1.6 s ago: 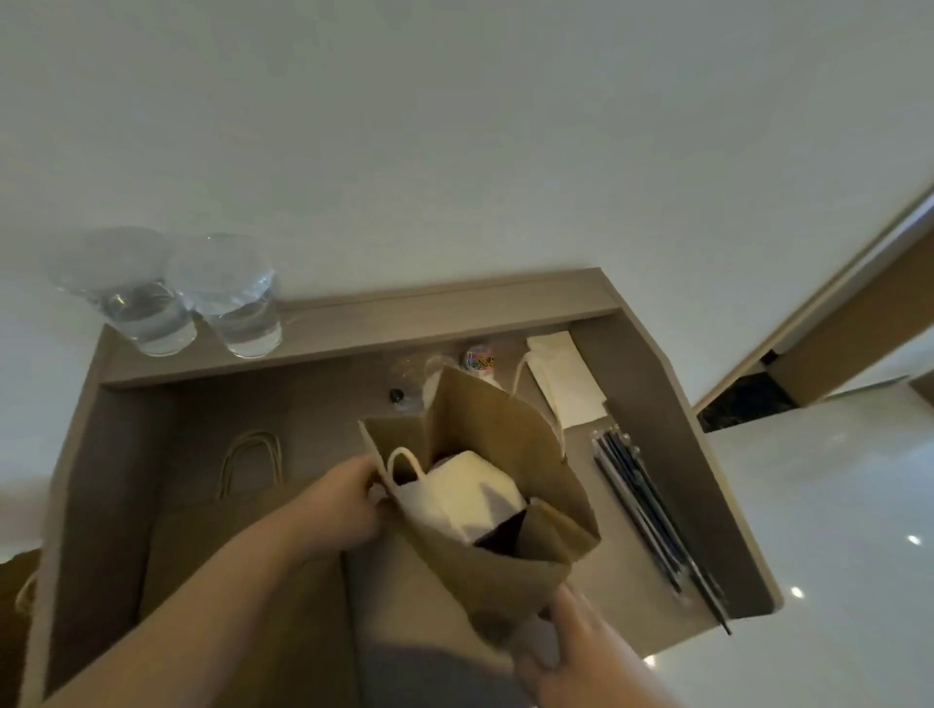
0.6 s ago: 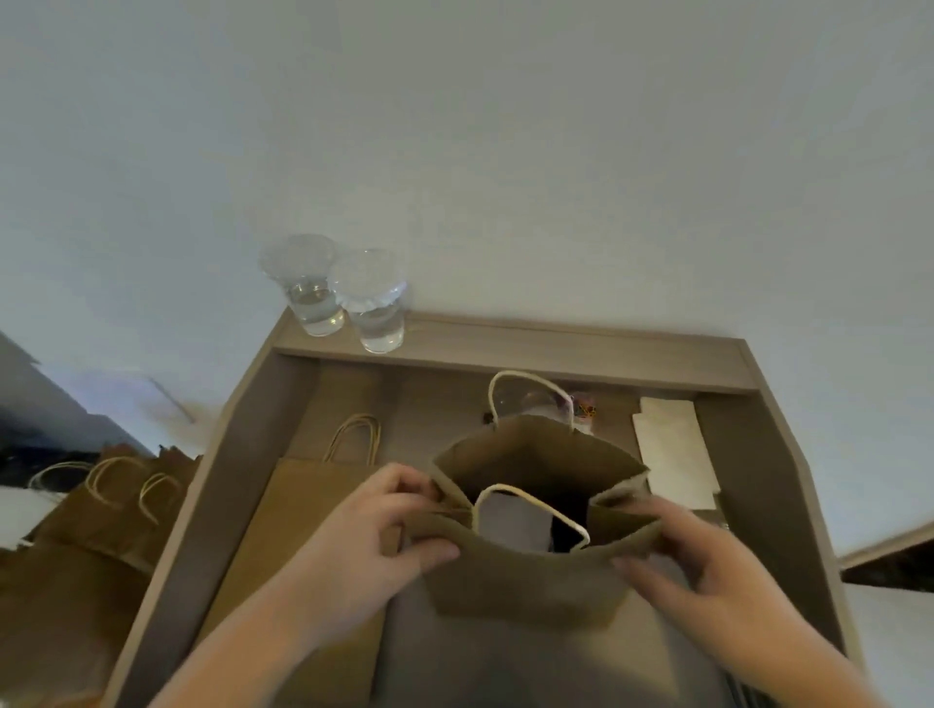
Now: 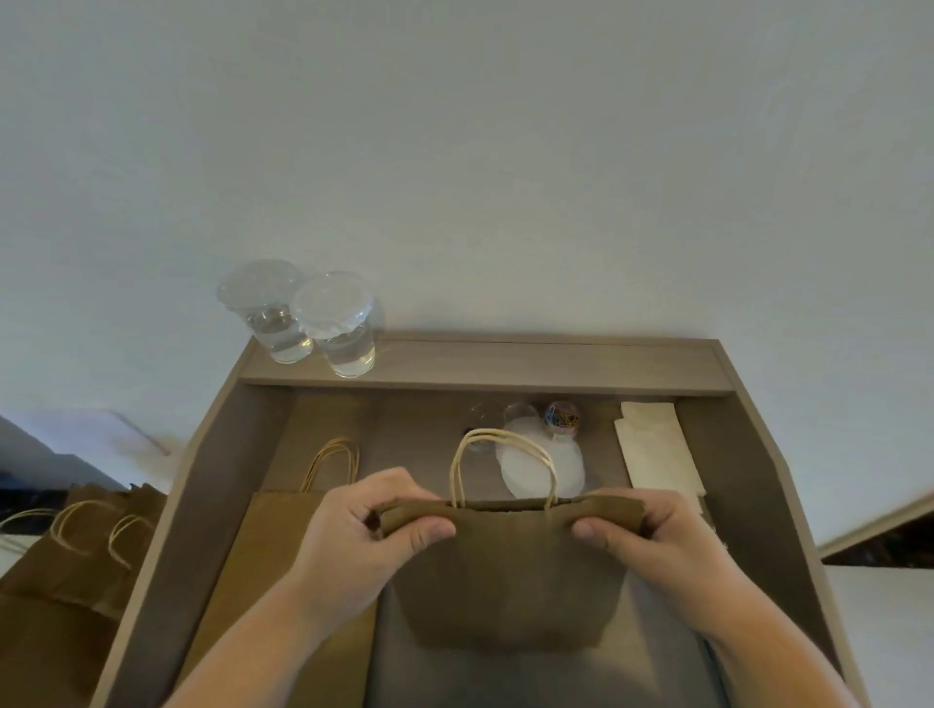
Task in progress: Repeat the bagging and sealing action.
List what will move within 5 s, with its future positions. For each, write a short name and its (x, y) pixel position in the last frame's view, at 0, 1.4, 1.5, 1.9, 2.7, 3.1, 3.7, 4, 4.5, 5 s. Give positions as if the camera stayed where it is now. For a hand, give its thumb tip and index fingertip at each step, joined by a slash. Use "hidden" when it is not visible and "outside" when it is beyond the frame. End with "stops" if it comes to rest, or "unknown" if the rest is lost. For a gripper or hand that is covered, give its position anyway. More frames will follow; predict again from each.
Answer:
brown paper bag: (511, 562) (512, 560) (513, 559) (512, 561) (495, 605) (495, 605) (495, 605) (495, 605) (504, 594) (502, 597)
yellow paper clip: hidden hidden hidden hidden (555, 435) (531, 443) (522, 442) (536, 436) (529, 488) (525, 517)
left hand: (451, 514)/(449, 513) (434, 528)/(434, 501) (435, 527)/(435, 501) (435, 532)/(436, 499) (521, 462)/(523, 446) (505, 460)/(503, 465) (511, 452)/(506, 467) (450, 439)/(490, 449) (510, 557)/(494, 501) (506, 527)/(502, 509)
right hand: (582, 526)/(564, 516) (571, 411)/(569, 424) (576, 412)/(574, 427) (579, 420)/(569, 417) (535, 434)/(536, 437) (516, 446)/(507, 443) (510, 469)/(493, 465) (530, 455)/(518, 453) (514, 479)/(515, 491) (507, 518)/(500, 527)

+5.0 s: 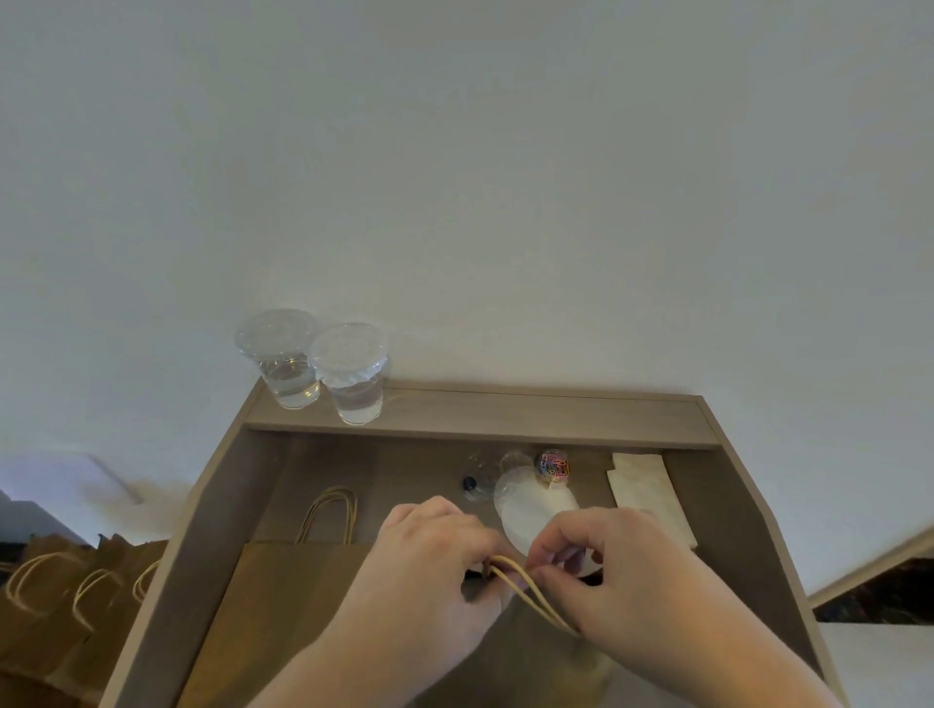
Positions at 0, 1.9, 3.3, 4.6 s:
brown paper bag: (525, 650) hidden outside outside
yellow paper clip: (528, 569) (560, 606) hidden hidden

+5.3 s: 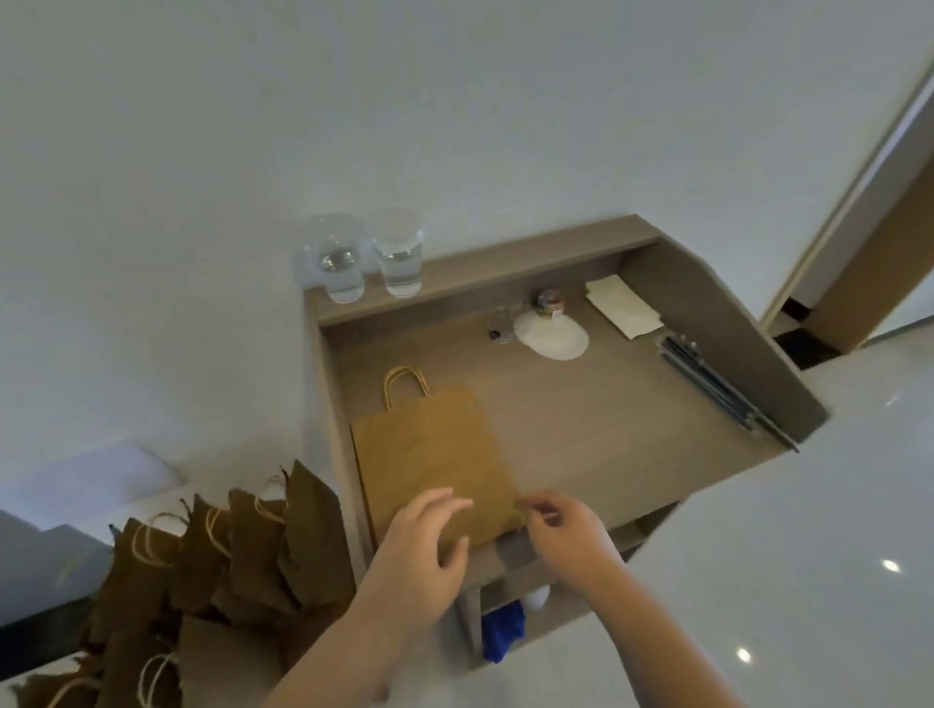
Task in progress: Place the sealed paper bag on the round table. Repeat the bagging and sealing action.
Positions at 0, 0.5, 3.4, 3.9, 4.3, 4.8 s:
brown paper bag: (433, 464) (443, 457) (625, 311) (632, 309) (638, 308) (645, 264)
left hand: (466, 535)/(473, 498) (479, 504)/(434, 436) (577, 240)/(585, 202) unknown
right hand: (525, 510)/(516, 499) (510, 473)/(509, 463) unknown

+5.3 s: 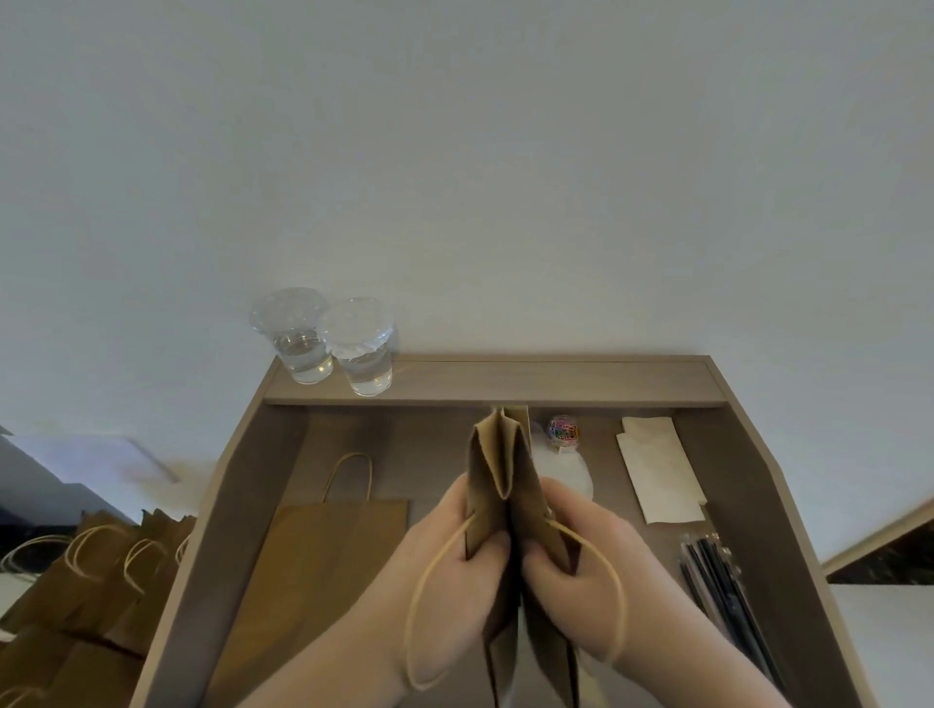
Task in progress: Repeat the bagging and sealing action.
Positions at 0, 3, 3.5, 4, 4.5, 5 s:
brown paper bag: (514, 555) (583, 599) (602, 611) (614, 612) (603, 601) (600, 596)
lidded clear plastic cup: (362, 346) (581, 543) (553, 620) (596, 631) (585, 606) (585, 606)
left hand: (501, 534)/(531, 489) (534, 515)/(538, 537) (521, 526)/(520, 547) (512, 530)/(515, 541) (511, 523)/(527, 485) (506, 529)/(519, 490)
right hand: (521, 545)/(493, 509) (567, 588)/(585, 486) (562, 578)/(551, 532) (564, 594)/(553, 567) (689, 565)/(699, 577) (692, 586)/(703, 589)

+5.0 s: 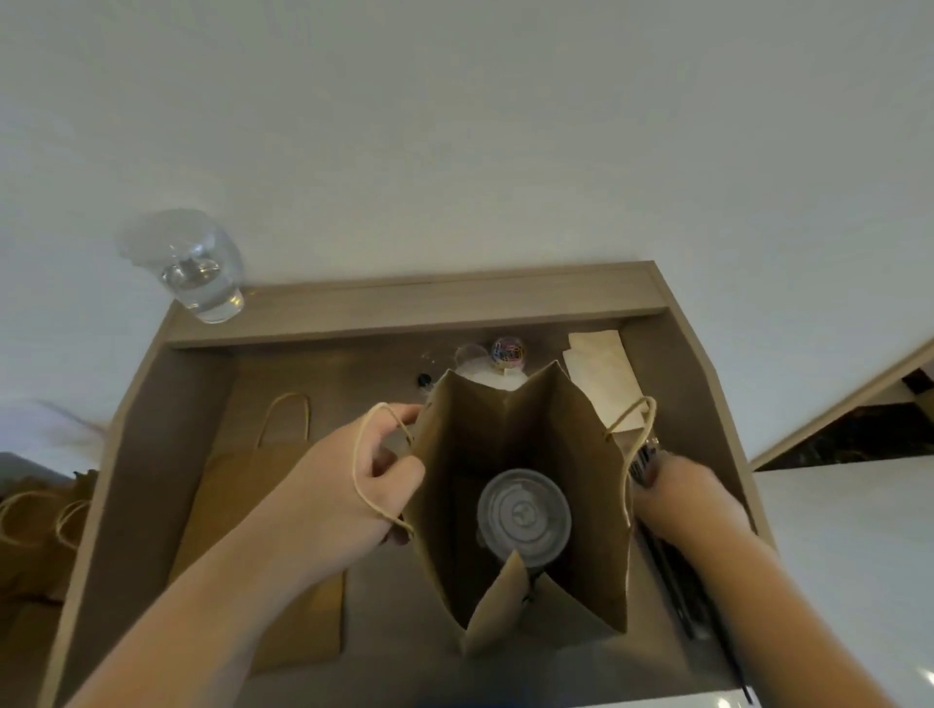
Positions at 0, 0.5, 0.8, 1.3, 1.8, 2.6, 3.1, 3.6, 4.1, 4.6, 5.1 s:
brown paper bag: (522, 511) (518, 526) (509, 515) (529, 483) (519, 479) (516, 517) (510, 547) (532, 528) (506, 506) (501, 517) (520, 519)
wrapped black straw: (647, 464) (525, 414) hidden hidden hidden hidden hidden hidden hidden hidden hidden
white paper napkin: (603, 375) (603, 375) (603, 375) (603, 375) (593, 347) (387, 418) (435, 451) (473, 480) stops
left hand: (423, 455)/(438, 414) (424, 454)/(433, 403) (416, 464)/(427, 405) (453, 444)/(454, 377) (445, 443)/(452, 387) (432, 450)/(447, 399) (454, 434)/(465, 374) (455, 484)/(476, 478) (442, 549)/(450, 516) (411, 546)/(396, 502) (471, 471)/(461, 433)
right hand: (628, 489)/(638, 491) (498, 425)/(502, 434) (565, 317)/(531, 281) (580, 401)/(596, 402) (588, 397)/(600, 382) (485, 463)/(477, 445) (460, 447)/(476, 404) (539, 635)/(539, 588) (585, 570)/(565, 535) (579, 499)/(583, 458) (555, 470)/(538, 445)

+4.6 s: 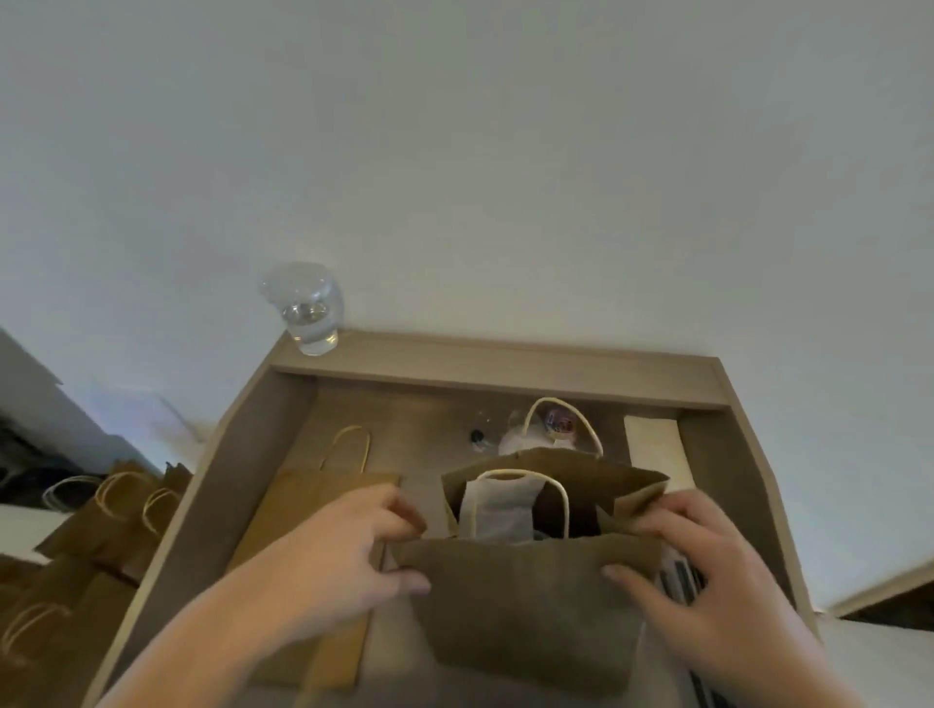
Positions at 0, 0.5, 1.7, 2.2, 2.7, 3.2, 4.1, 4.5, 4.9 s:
brown paper bag: (528, 577) (546, 582) (483, 538) (482, 522) (482, 528) (472, 553) (472, 553) (489, 553) (486, 560)
dark paper clip: hidden hidden hidden hidden hidden (497, 429) (488, 420) (500, 439) (487, 467)
left hand: (441, 586)/(433, 542) (507, 524)/(503, 487) (432, 495)/(441, 485) (430, 493)/(435, 486) (433, 495)/(447, 472) (466, 417)/(482, 427) (489, 402)/(491, 436) (460, 562)/(472, 441) (479, 485)/(472, 478)
right hand: (606, 574)/(616, 534) (587, 541)/(573, 514) (556, 420)/(559, 436) (562, 413)/(570, 425) (559, 437)/(550, 433) (500, 420)/(492, 419) (487, 432)/(474, 410) (503, 433)/(489, 430) (494, 458)/(489, 464)

